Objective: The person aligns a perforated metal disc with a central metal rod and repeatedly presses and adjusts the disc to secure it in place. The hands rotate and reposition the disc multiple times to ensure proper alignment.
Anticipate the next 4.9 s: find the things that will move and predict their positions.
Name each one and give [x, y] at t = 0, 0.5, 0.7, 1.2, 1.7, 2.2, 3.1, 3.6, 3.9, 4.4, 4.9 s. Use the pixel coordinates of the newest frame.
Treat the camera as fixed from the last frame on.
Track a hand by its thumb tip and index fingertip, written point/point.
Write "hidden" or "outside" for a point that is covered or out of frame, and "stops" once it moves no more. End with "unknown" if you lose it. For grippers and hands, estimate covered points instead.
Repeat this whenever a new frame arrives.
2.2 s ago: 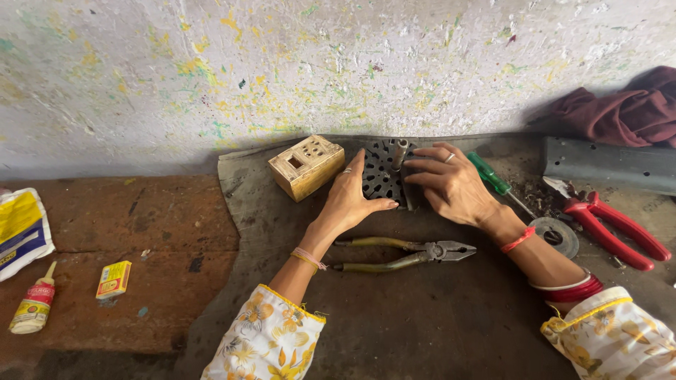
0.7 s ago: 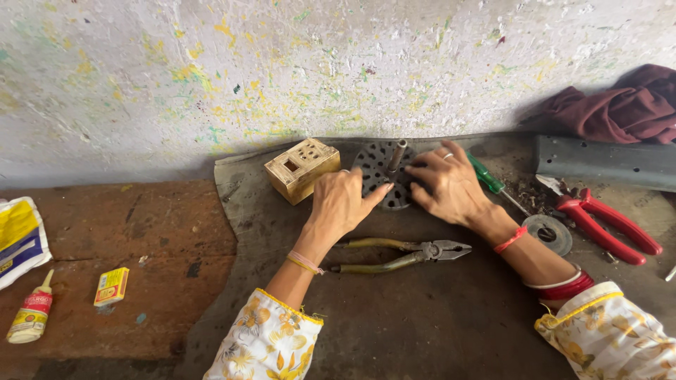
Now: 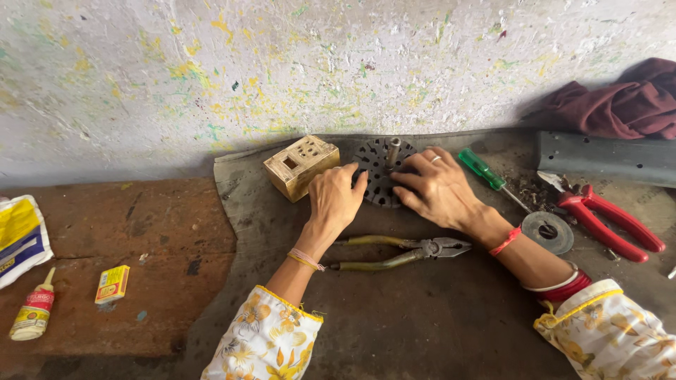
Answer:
left hand: [364, 172]/[354, 166] [365, 175]/[359, 177] [376, 178]/[365, 151] [369, 177]/[362, 162] [368, 179]/[363, 169] stops
right hand: [398, 191]/[395, 175] [403, 186]/[402, 168] [387, 209]/[384, 188] [384, 206]/[385, 183] [396, 194]/[400, 172] [401, 185]/[407, 166] [397, 194]/[396, 180] [403, 186]/[402, 173] [387, 212]/[383, 197] [389, 207]/[383, 194] [397, 194]/[390, 182]

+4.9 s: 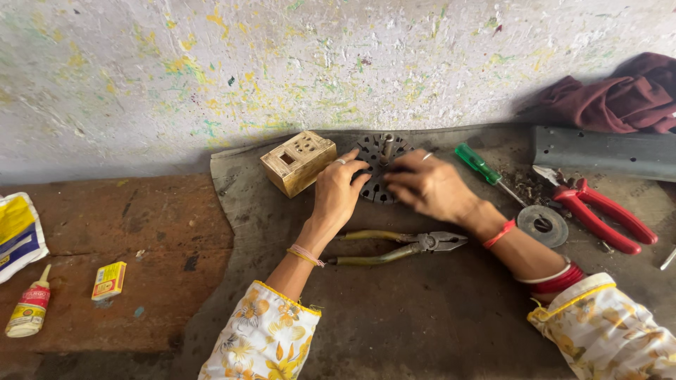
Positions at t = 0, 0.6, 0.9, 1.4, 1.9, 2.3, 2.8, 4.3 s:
right hand: [394, 189]/[387, 177] [399, 181]/[397, 168] [390, 193]/[383, 183] [392, 191]/[385, 181] [388, 195]/[382, 185] [381, 205]/[378, 189] [385, 200]/[382, 186] [392, 193]/[387, 180]

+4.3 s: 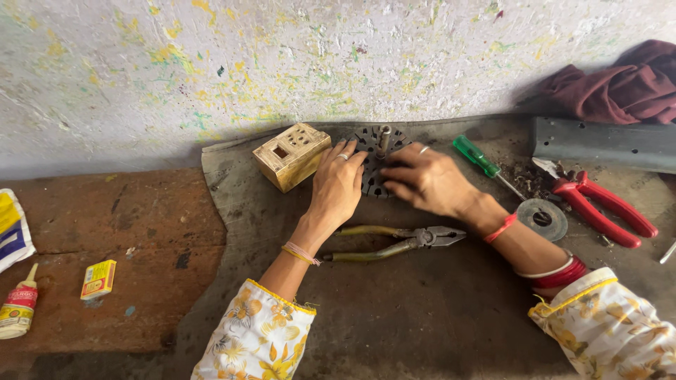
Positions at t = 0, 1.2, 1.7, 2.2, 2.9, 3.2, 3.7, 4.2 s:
left hand: [358, 167]/[362, 153] [363, 169]/[364, 152] [363, 169]/[364, 152] [363, 170]/[364, 151] [360, 167]/[363, 150] [353, 163]/[341, 139] [361, 165]/[340, 139] [367, 172]/[358, 145]
right hand: [389, 186]/[384, 173] [383, 189]/[380, 180] [381, 194]/[376, 187] [379, 201]/[377, 189] [389, 185]/[386, 172] [379, 202]/[375, 189] [395, 179]/[395, 163] [407, 163]/[402, 153]

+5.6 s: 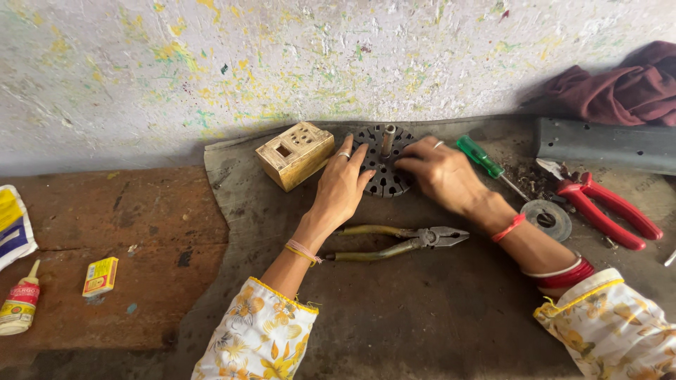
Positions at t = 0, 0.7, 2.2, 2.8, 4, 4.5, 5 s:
left hand: [371, 173]/[362, 144] [375, 176]/[363, 145] [391, 200]/[375, 149] [376, 195]/[359, 136] [387, 198]/[362, 143] [380, 197]/[359, 143] [390, 200]/[367, 141]
right hand: [420, 174]/[399, 162] [405, 187]/[385, 178] [426, 175]/[404, 159] [412, 180]/[390, 169] [425, 175]/[401, 160] [426, 177]/[402, 162] [414, 184]/[391, 171]

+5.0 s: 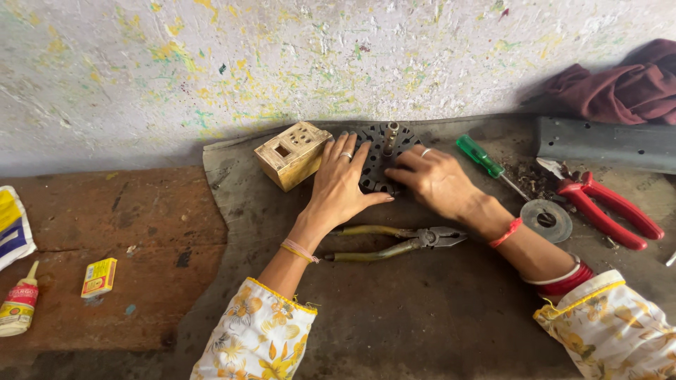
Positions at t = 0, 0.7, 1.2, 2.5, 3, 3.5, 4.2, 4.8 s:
right hand: [412, 182]/[389, 170] [418, 177]/[393, 163] [422, 172]/[400, 159] [402, 183]/[389, 173] [414, 176]/[397, 166] [415, 173]/[397, 163] [398, 187]/[392, 175] [416, 178]/[394, 164]

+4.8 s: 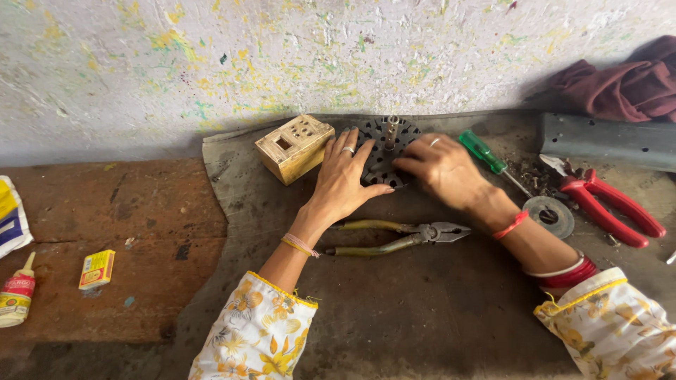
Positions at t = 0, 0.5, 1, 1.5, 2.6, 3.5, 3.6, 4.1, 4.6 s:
right hand: [420, 173]/[397, 159] [426, 171]/[404, 154] [431, 167]/[407, 152] [428, 170]/[403, 153] [418, 173]/[397, 160] [425, 170]/[403, 156] [410, 183]/[389, 169] [412, 177]/[392, 166] [421, 175]/[398, 159]

